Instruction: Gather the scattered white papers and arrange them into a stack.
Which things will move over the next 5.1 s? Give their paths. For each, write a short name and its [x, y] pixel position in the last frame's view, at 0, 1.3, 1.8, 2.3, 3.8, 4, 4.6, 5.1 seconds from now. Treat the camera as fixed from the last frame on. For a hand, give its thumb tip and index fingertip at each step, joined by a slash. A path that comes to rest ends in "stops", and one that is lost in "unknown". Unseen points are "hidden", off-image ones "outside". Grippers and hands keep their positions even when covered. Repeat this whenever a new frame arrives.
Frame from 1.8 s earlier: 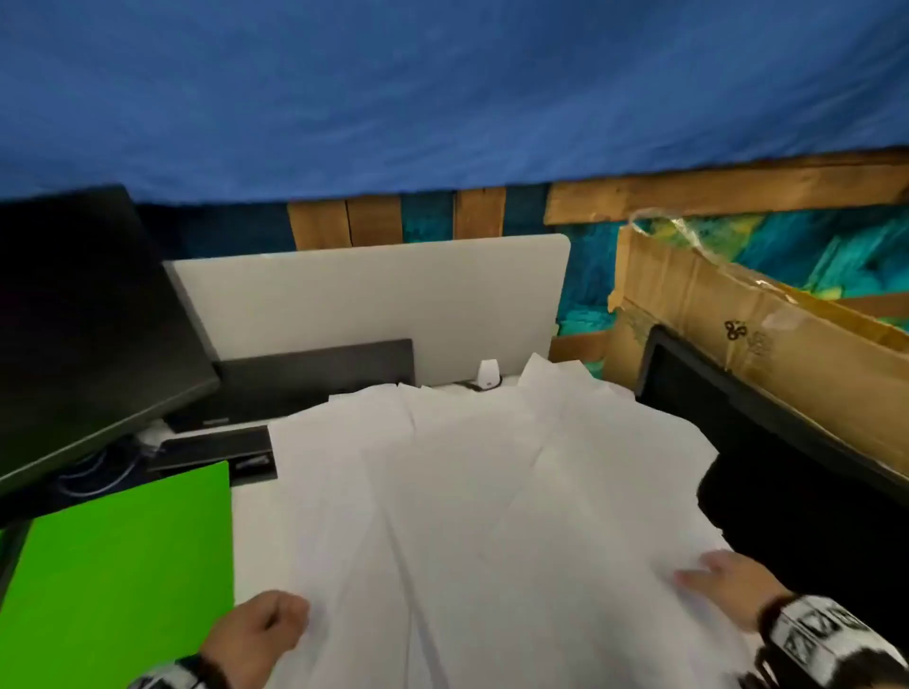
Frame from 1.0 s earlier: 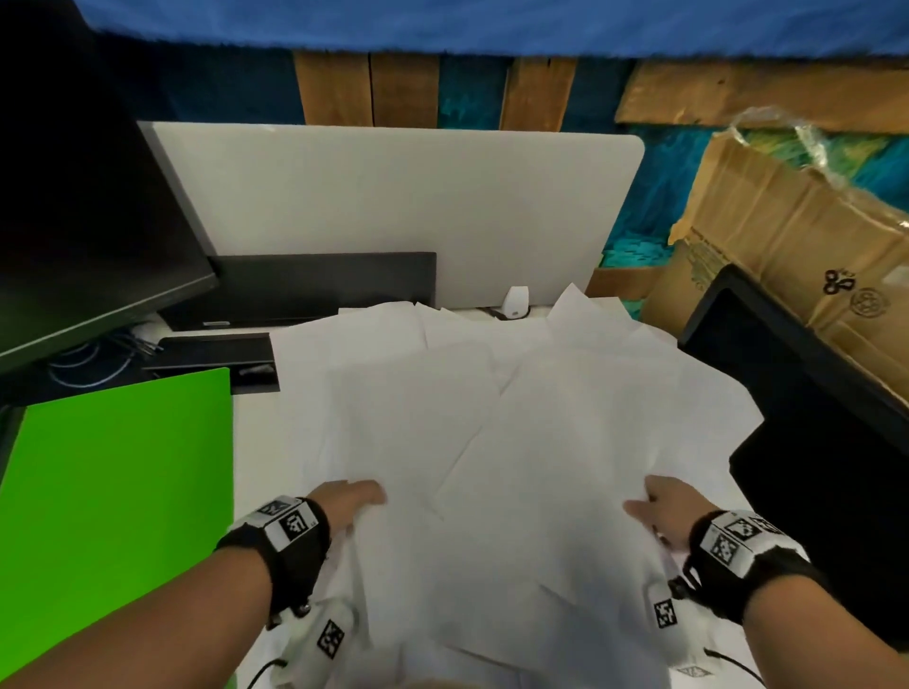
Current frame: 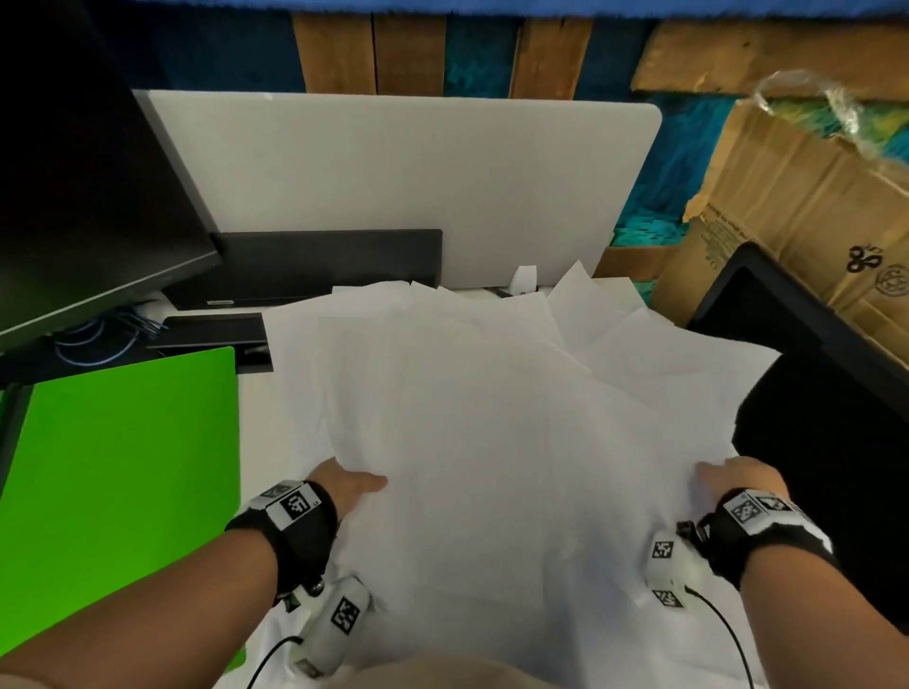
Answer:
stack of white papers: [504, 469] [504, 474] [518, 466] [514, 456] [468, 463] [460, 463] [448, 460] [462, 463]
left hand: [391, 481]/[364, 476] [360, 477]/[341, 470] [360, 474]/[335, 469] [361, 479]/[342, 471] [363, 446]/[317, 464] [362, 441]/[325, 471] [352, 446]/[337, 476] [378, 472]/[353, 468]
right hand: [706, 474]/[711, 478] [672, 482]/[687, 461] [701, 410]/[714, 414] [702, 446]/[702, 448] [584, 473]/[592, 472] [561, 448]/[575, 432] [536, 435]/[545, 424] [577, 413]/[602, 397]

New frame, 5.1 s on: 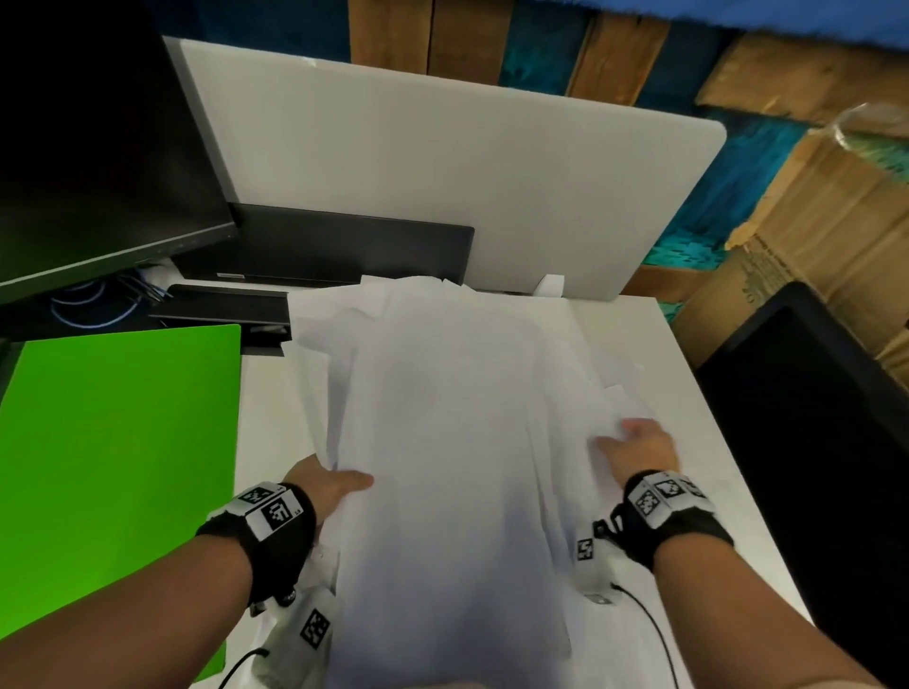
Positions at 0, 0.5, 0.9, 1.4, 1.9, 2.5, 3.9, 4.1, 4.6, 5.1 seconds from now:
stack of white papers: [469, 476] [495, 469] [490, 467] [507, 461] [556, 417] [529, 420] [497, 425] [492, 468] [521, 418] [484, 423]
left hand: [382, 479]/[354, 468] [383, 490]/[355, 462] [380, 489]/[355, 461] [380, 489]/[355, 463] [381, 490]/[356, 462] [378, 489]/[351, 467] [374, 445]/[343, 460] [368, 471]/[343, 469] [364, 471]/[338, 465] [333, 471]/[321, 475]
right hand: [593, 438]/[620, 423] [664, 454]/[680, 462] [611, 447]/[670, 455] [693, 420]/[706, 419] [780, 360]/[795, 359] [663, 385]/[673, 365] [617, 424]/[619, 411] [640, 470]/[656, 462] [663, 403]/[666, 370] [589, 438]/[589, 406]

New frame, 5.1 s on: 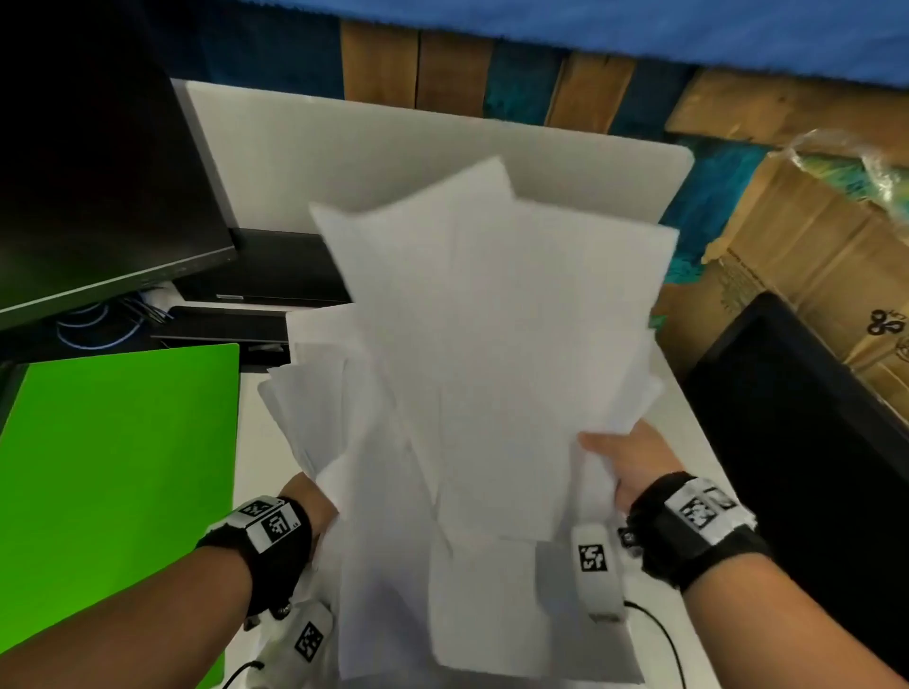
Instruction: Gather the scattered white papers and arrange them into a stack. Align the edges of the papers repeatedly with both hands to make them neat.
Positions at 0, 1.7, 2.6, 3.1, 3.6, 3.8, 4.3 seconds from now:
stack of white papers: [476, 433] [470, 473] [471, 463] [439, 476] [468, 472] [469, 473] [476, 397]
left hand: [330, 483]/[318, 488] [377, 494]/[338, 483] [377, 467]/[350, 473] [379, 460]/[325, 440] [405, 443]/[337, 408] [430, 450]/[393, 461] [411, 455]/[398, 423]
right hand: [577, 445]/[577, 414] [590, 482]/[613, 480] [576, 432]/[592, 418] [538, 463]/[561, 450] [512, 461]/[532, 466] [511, 487]/[525, 475] [563, 478]/[543, 446]

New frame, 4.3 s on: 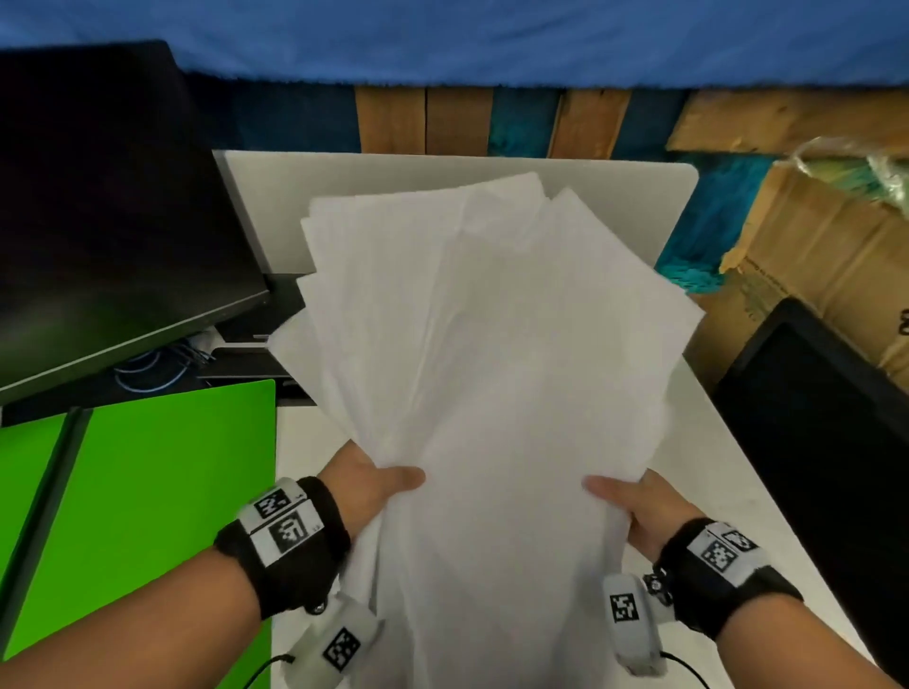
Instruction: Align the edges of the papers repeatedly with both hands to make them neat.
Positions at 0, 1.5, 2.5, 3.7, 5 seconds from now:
stack of white papers: [497, 419] [573, 240] [578, 253] [548, 374] [525, 342]
left hand: [438, 478]/[424, 448] [466, 359]/[434, 369] [452, 350]/[420, 281] [460, 365]/[465, 299] [425, 318]/[430, 281]
right hand: [587, 496]/[568, 465] [633, 386]/[662, 370] [660, 390]/[678, 320] [716, 274]/[722, 255] [651, 373]/[665, 385]

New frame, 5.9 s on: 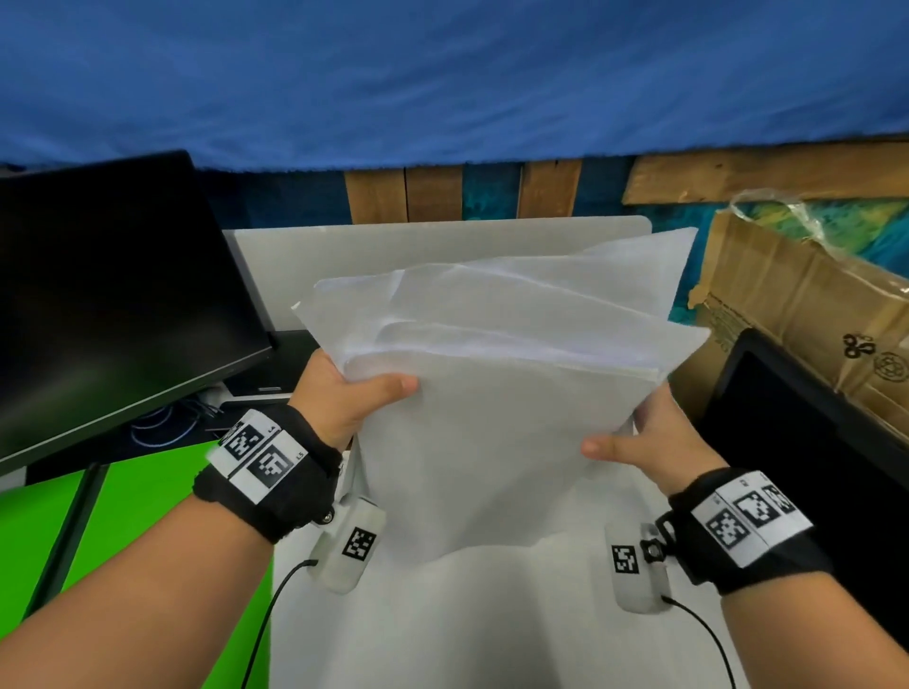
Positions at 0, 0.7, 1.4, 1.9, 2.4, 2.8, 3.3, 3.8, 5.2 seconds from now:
stack of white papers: [497, 398] [508, 401] [522, 399] [515, 402] [515, 381] [528, 408] [514, 425] [512, 435] [506, 446]
left hand: [426, 396]/[417, 337] [422, 376]/[414, 314] [452, 374]/[442, 311] [445, 382]/[447, 344] [437, 360]/[439, 321] [460, 363]/[446, 296] [460, 369]/[442, 279] [439, 367]/[410, 341] [424, 369]/[400, 361]
right hand: [583, 456]/[584, 363] [608, 384]/[619, 322] [642, 330]/[636, 308] [634, 392]/[686, 282] [573, 416]/[588, 398] [662, 301]/[656, 297] [636, 323]/[612, 311] [600, 463]/[582, 391] [592, 452]/[609, 347]

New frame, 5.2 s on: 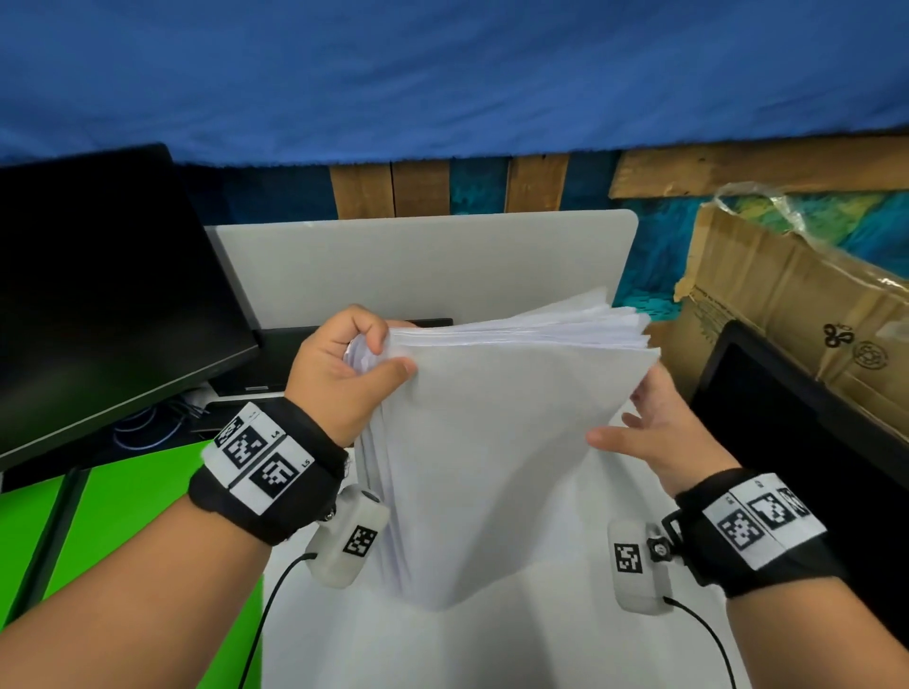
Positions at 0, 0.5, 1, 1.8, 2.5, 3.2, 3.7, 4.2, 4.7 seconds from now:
stack of white papers: [497, 440] [507, 397] [469, 406] [502, 398] [490, 450] [494, 452] [497, 454] [526, 458] [544, 438]
left hand: [414, 364]/[389, 357] [424, 398]/[414, 355] [396, 402]/[383, 363] [429, 399]/[414, 338] [414, 386]/[395, 374] [420, 392]/[394, 368] [428, 390]/[395, 362] [525, 380]/[533, 359] [350, 436]/[330, 393]
right hand: [583, 444]/[598, 340] [595, 389]/[593, 352] [603, 432]/[608, 435] [588, 374]/[612, 344] [618, 344]/[607, 306] [622, 329]/[616, 333] [599, 364]/[623, 284] [538, 386]/[531, 370] [685, 399]/[668, 357]

